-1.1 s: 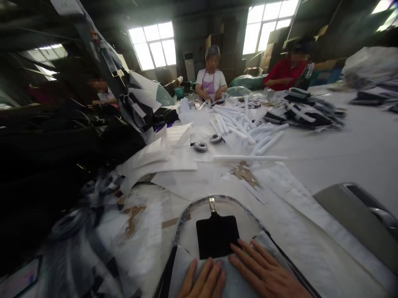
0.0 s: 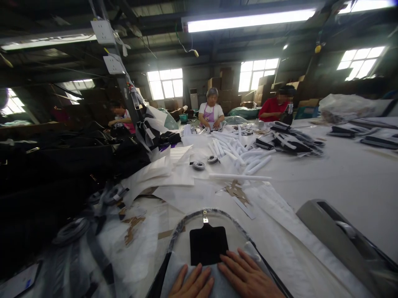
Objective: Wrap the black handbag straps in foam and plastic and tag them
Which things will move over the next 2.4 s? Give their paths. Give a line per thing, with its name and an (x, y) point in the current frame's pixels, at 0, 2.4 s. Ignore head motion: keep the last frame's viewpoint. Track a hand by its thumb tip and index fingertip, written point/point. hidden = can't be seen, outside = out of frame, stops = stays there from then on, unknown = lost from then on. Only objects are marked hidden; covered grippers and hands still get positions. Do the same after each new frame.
left hand: outside/(211, 282) outside/(218, 287)
right hand: (230, 283)/(219, 266) (204, 223)/(202, 221)

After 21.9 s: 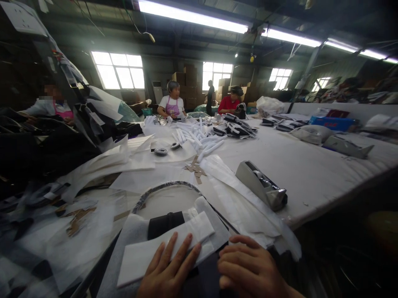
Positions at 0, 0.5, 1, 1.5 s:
black handbag with wrapped handle and clasp flap: (171, 248) (185, 217) (172, 245) (172, 246)
right hand: (219, 278)/(216, 271) (200, 253)/(205, 246) (202, 247)/(202, 245) (208, 247)/(203, 247)

